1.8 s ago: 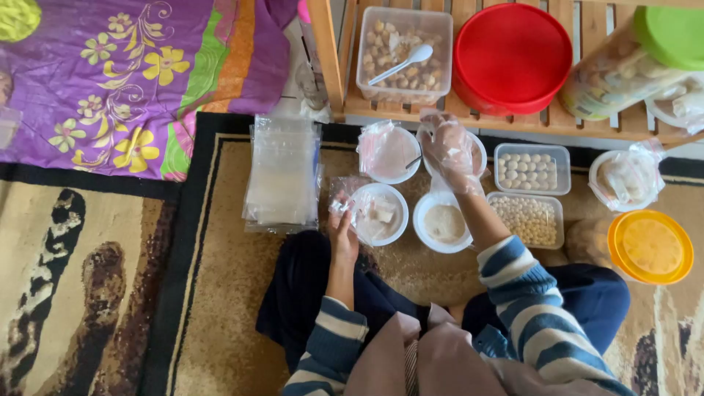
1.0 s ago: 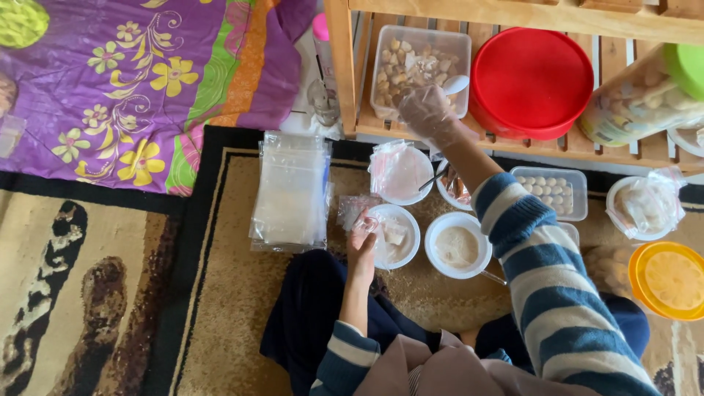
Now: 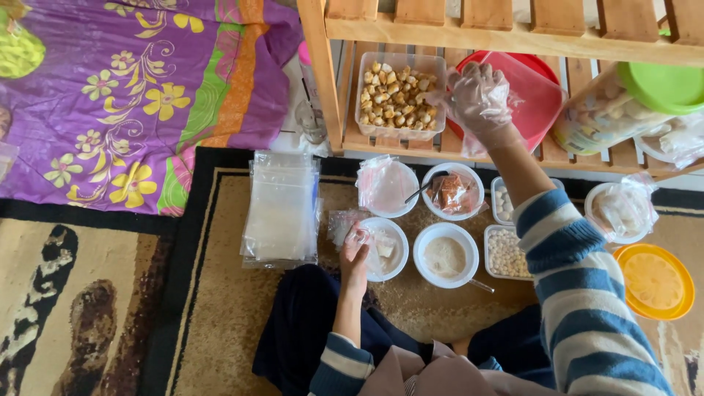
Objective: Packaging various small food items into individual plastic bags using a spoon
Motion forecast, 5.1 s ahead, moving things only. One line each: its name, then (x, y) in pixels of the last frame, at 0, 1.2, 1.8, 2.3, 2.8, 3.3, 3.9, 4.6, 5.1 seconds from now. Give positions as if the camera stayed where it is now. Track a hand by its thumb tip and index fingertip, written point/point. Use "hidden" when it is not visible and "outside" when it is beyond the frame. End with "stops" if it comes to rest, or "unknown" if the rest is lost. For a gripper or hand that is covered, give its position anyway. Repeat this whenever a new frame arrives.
white plastic spoon: (442, 97) (393, 91) (399, 95) (416, 217) (455, 277) (510, 337) (482, 360) (402, 112) (384, 101)
small clear plastic bag: (368, 244) (372, 245) (373, 254) (383, 285) (418, 335) (451, 330) (448, 368) (374, 300) (377, 290)
left hand: (367, 245)/(355, 223) (369, 245)/(358, 222) (350, 247)/(358, 221) (356, 269)/(403, 247) (391, 300)/(447, 296) (431, 298)/(485, 294) (433, 344)/(486, 329) (352, 278)/(389, 263) (356, 270)/(395, 255)
right hand: (431, 90)/(454, 67) (400, 95)/(407, 99) (425, 96)/(420, 100) (450, 201)/(444, 201) (489, 254)/(484, 249) (515, 329)/(507, 310) (475, 330)/(474, 314) (424, 113)/(422, 109) (410, 89)/(403, 92)

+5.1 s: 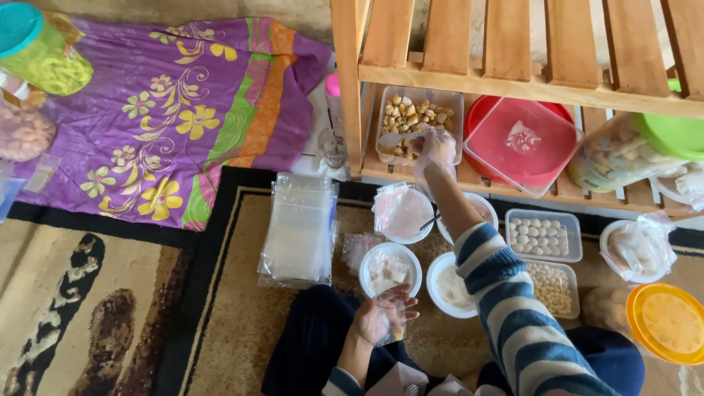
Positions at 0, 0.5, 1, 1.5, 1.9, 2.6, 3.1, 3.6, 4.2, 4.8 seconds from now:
white plastic spoon: (405, 136) (405, 143) (404, 146) (414, 146) (456, 232) (534, 313) (545, 339) (573, 380) (464, 149) (420, 126)
small clear plastic bag: (391, 321) (390, 320) (392, 319) (389, 320) (417, 322) (473, 388) outside (490, 376) (409, 306) (380, 292)
left hand: (370, 299)/(409, 286) (371, 299)/(411, 285) (376, 300)/(413, 285) (376, 295)/(410, 284) (398, 292)/(435, 270) (463, 348)/(504, 333) (495, 361)/(526, 328) (484, 340)/(518, 306) (383, 274)/(415, 245) (353, 268)/(379, 241)
right hand: (430, 126)/(423, 129) (428, 140)/(424, 138) (424, 135)/(420, 136) (442, 154)/(441, 149) (497, 222)/(500, 219) (575, 291)/(576, 280) (584, 322)/(572, 301) (600, 355)/(584, 336) (501, 141)/(500, 137) (434, 128)/(436, 123)

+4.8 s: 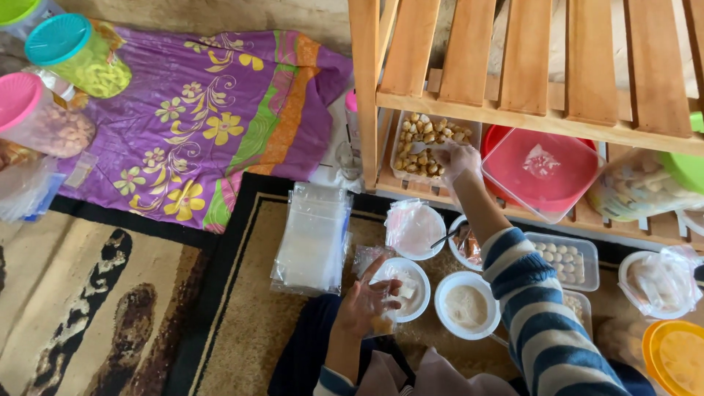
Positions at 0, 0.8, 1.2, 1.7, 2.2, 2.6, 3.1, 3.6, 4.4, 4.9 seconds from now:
white plastic spoon: (431, 146) (451, 158) (488, 245) (550, 338) (563, 296) (488, 184) (430, 144) (423, 142) (425, 138) (415, 139)
small clear plastic bag: (382, 308) (406, 311) (441, 342) outside (481, 373) (416, 334) (381, 313) (375, 311) (375, 310) (369, 319)
left hand: (356, 283)/(385, 257) (377, 276)/(406, 248) (421, 294)/(460, 269) (490, 348)/(529, 318) (482, 334)/(509, 308) (413, 309)/(421, 267) (365, 285)/(380, 257) (360, 282)/(375, 259) (358, 284)/(373, 261) (350, 292)/(366, 267)
right hand: (445, 149)/(448, 144) (491, 154)/(493, 154) (542, 225)/(535, 222) (595, 311)/(590, 304) (618, 277)/(618, 267) (533, 180)/(529, 178) (447, 131)/(444, 141) (430, 140)/(430, 135) (439, 150)/(439, 142) (424, 144)/(428, 151)

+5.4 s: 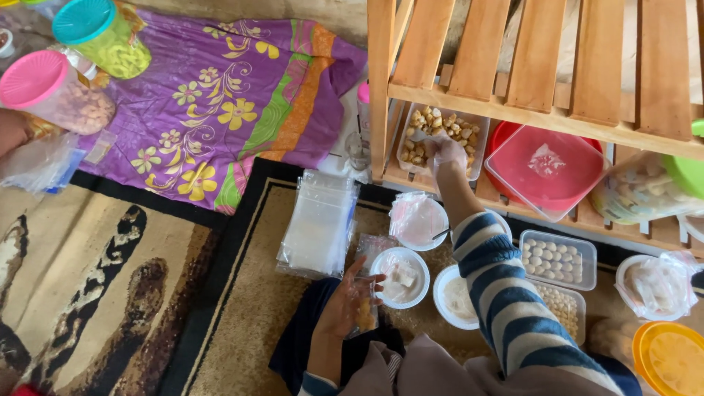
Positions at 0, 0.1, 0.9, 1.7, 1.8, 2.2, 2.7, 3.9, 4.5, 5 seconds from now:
white plastic spoon: (425, 136) (425, 136) (462, 207) (477, 320) (483, 312) (522, 243) (547, 198) (489, 169) (487, 148) (463, 144)
clear square container lid: (546, 165) (546, 165) (546, 165) (546, 165) (546, 165) (543, 169) (541, 156) (443, 139) stops
small clear plastic bag: (364, 305) (362, 303) (421, 320) (438, 361) (437, 353) (392, 330) (376, 332) stops
left hand: (350, 279)/(365, 257) (346, 280)/(362, 256) (402, 277)/(432, 254) (431, 312)/(468, 294) (425, 303)/(466, 291) (378, 290)/(407, 274) (366, 294)/(389, 285) stops
right hand: (432, 153)/(432, 149) (432, 150)/(438, 139) (498, 210)/(493, 206) (477, 326)/(471, 313) (487, 315)/(482, 297) (528, 208)/(536, 199) (512, 173)/(519, 159) (435, 177)/(438, 155) (444, 146)/(446, 145) (415, 178)/(419, 144)

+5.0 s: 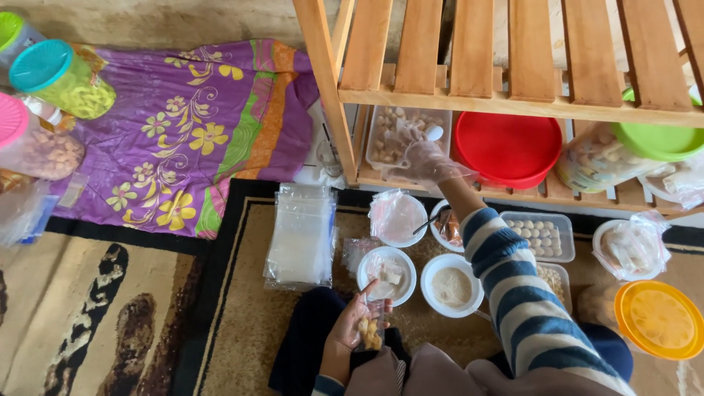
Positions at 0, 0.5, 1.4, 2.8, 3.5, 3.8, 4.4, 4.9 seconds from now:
white plastic spoon: (427, 137) (420, 151) stops
small clear plastic bag: (371, 327) (394, 302) (487, 365) (498, 379) (500, 379) (495, 379) (487, 372) (489, 379)
left hand: (356, 294)/(377, 280) (365, 270)/(387, 244) (482, 342)/(480, 327) (475, 346)/(473, 342) (480, 349)/(479, 347) (470, 340)/(471, 342) (474, 341)/(473, 346) (464, 342)/(461, 348)
right hand: (385, 176)/(385, 143) (426, 234)/(420, 221) (498, 340)/(504, 335) (502, 351)/(512, 352) (503, 355)/(511, 363) (493, 356)/(503, 354) (486, 339)/(484, 347) (508, 334)/(498, 347)

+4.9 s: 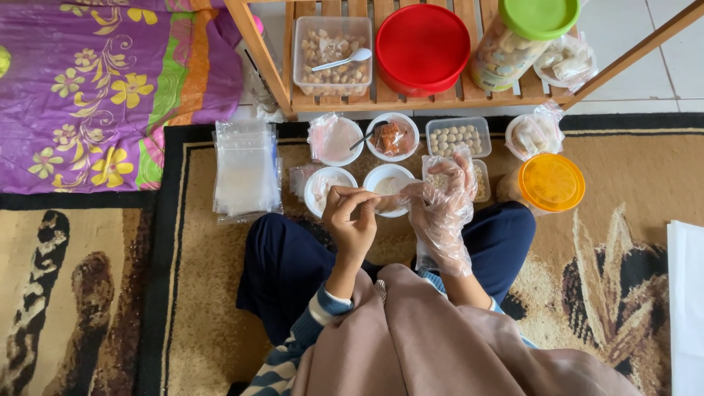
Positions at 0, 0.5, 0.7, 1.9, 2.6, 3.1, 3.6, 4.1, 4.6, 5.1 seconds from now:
small clear plastic bag: (391, 202) (403, 193) (408, 202) (348, 210) (331, 193) stops
small clear plastic bag: (396, 137) (396, 137) (396, 137) (396, 137) (395, 136) (400, 140) (415, 162) (422, 180) (434, 185) (436, 186)
left hand: (378, 192)/(375, 197) (399, 198)/(396, 192) (399, 203)/(396, 201) (351, 212)/(337, 205) (331, 199)/(320, 184) (342, 206)/(341, 195) (398, 193)/(389, 171) (414, 194)/(402, 175) (427, 187)/(424, 185) (423, 189)/(417, 193)
right hand: (417, 185)/(408, 195) (427, 179)/(429, 183) (428, 180)/(431, 175) (365, 209)/(373, 188) (397, 151)/(408, 139) (404, 135)/(411, 143) (419, 159)/(416, 152) (425, 184)/(422, 177) (436, 192)/(428, 157) (455, 180)/(454, 148)

